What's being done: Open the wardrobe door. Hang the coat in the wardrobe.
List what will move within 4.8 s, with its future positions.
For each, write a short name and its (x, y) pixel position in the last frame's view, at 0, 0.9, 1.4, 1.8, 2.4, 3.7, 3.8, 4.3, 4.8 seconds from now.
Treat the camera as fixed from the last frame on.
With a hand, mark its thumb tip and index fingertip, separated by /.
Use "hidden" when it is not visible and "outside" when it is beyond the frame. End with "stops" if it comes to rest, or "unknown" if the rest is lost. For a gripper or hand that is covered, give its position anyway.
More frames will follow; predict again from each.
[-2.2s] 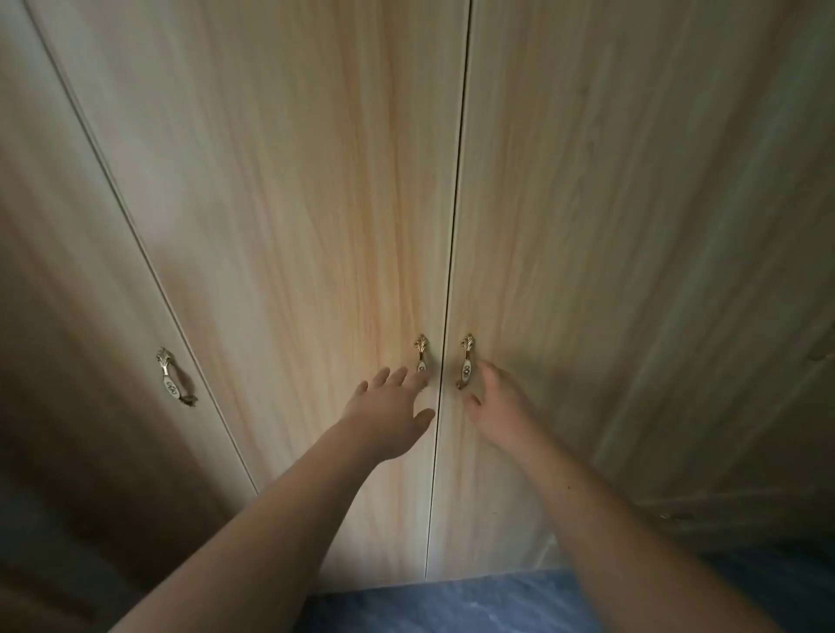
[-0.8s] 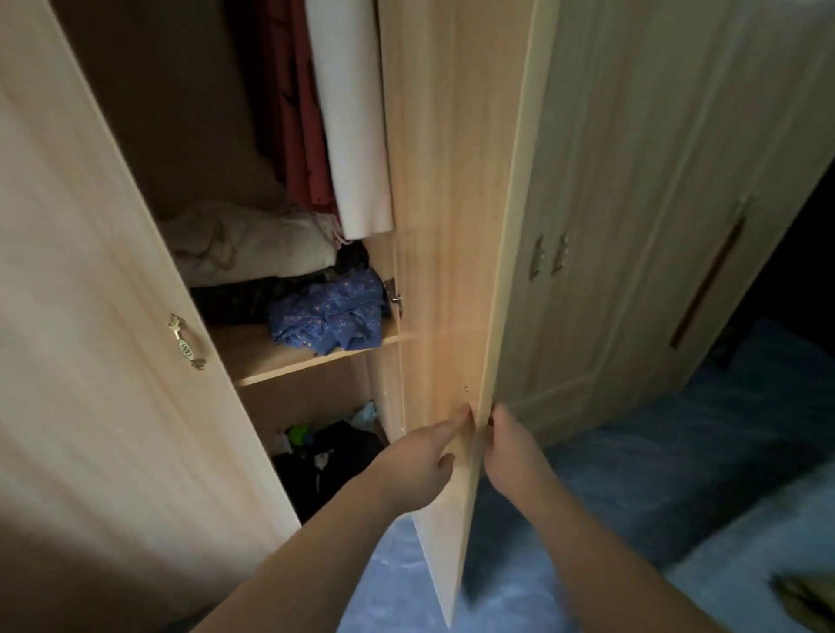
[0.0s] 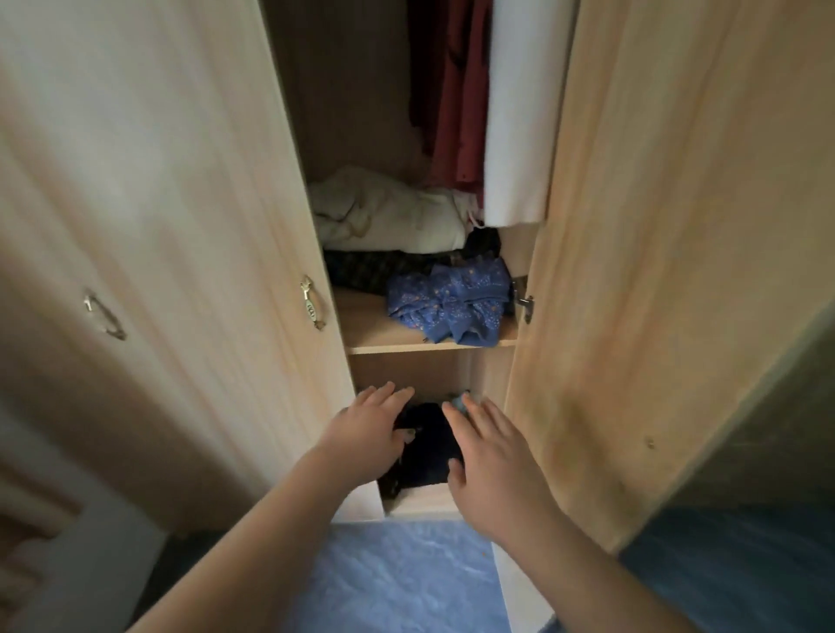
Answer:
light wooden wardrobe door: (196, 274) (127, 217) (0, 299) outside outside hidden hidden hidden hidden
left hand: (401, 426)/(410, 380) (304, 315)/(309, 303) (203, 432)/(208, 393) outside/(14, 469) outside unknown
right hand: (453, 458)/(448, 403) (319, 317)/(322, 277) (214, 416)/(207, 368) (27, 527)/(5, 460) (24, 602)/(28, 526) unknown

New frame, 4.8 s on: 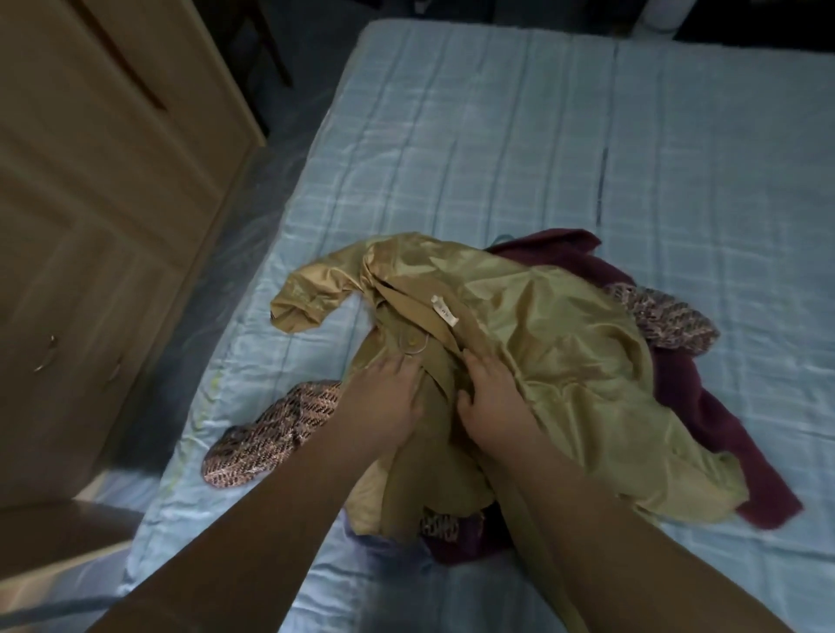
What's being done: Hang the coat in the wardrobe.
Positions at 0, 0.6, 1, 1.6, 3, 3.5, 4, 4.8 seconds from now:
khaki coat on a pink hanger: (502, 378) (488, 385) (493, 399) (544, 535) hidden hidden hidden hidden
left hand: (423, 394)/(420, 352) (426, 365)/(423, 334) (411, 379)/(407, 337) (456, 445)/(483, 349) unknown
right hand: (463, 392)/(471, 350) (473, 341)/(473, 306) (477, 347)/(484, 337) (663, 531)/(666, 516) unknown

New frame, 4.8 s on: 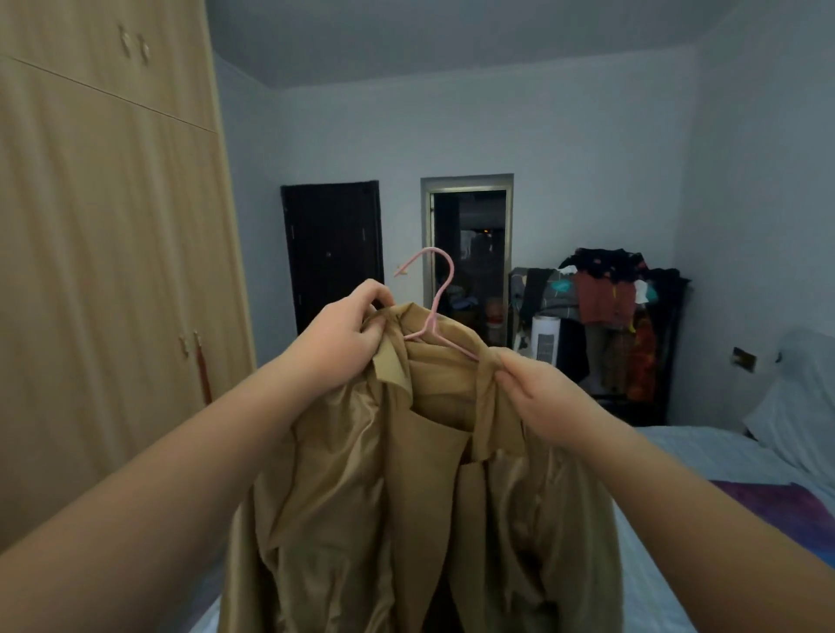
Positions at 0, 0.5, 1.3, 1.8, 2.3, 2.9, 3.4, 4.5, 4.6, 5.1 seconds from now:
khaki coat on a pink hanger: (437, 496) (312, 496) hidden hidden hidden hidden outside outside outside outside
left hand: (387, 314)/(398, 311) (231, 356)/(243, 333) unknown
right hand: (488, 368)/(467, 353) (356, 373)/(337, 348) unknown

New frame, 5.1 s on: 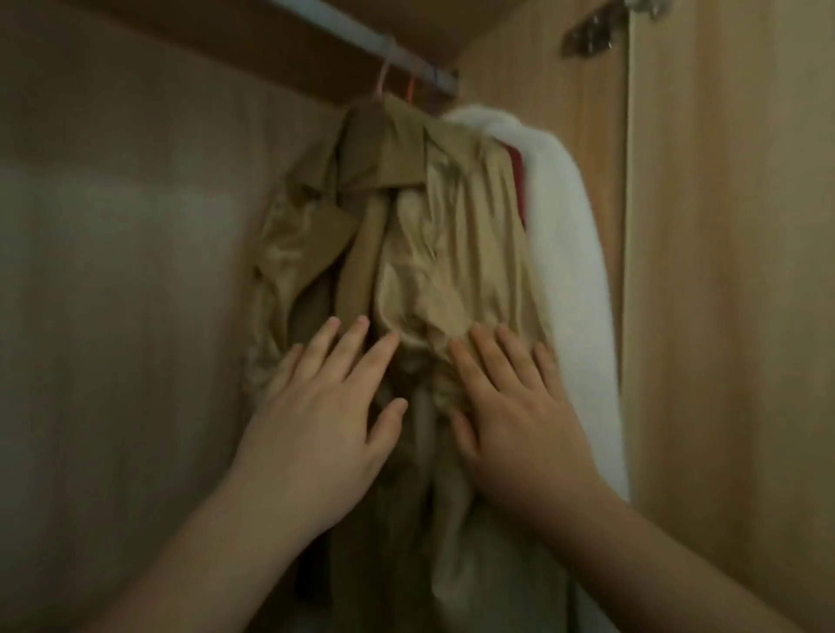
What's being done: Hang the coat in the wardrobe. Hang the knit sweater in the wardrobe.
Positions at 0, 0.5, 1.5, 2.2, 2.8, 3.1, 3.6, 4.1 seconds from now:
left hand: (408, 392)/(396, 318) outside unknown
right hand: (449, 410)/(457, 340) outside unknown

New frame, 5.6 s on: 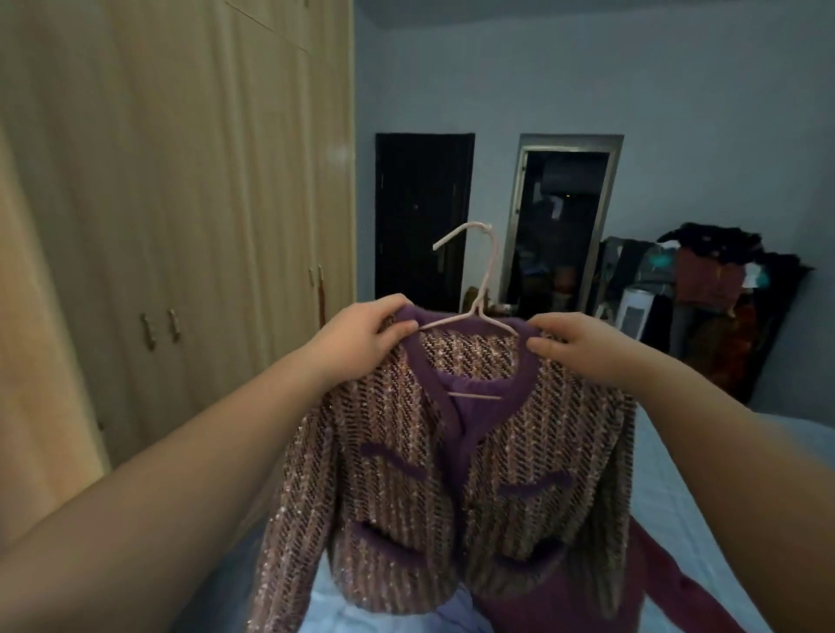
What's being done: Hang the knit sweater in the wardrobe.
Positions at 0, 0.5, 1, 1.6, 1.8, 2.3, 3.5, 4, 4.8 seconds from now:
purple-trimmed knit cardigan on a hanger: (457, 470) (500, 499) (466, 536) (152, 619) outside outside outside outside outside
left hand: (415, 322)/(420, 323) (467, 322)/(449, 321) (428, 384)/(413, 377) outside outside outside outside outside outside
right hand: (522, 340)/(511, 344) (575, 325)/(568, 331) (532, 407)/(511, 356) (234, 374)/(215, 377) outside outside outside outside outside

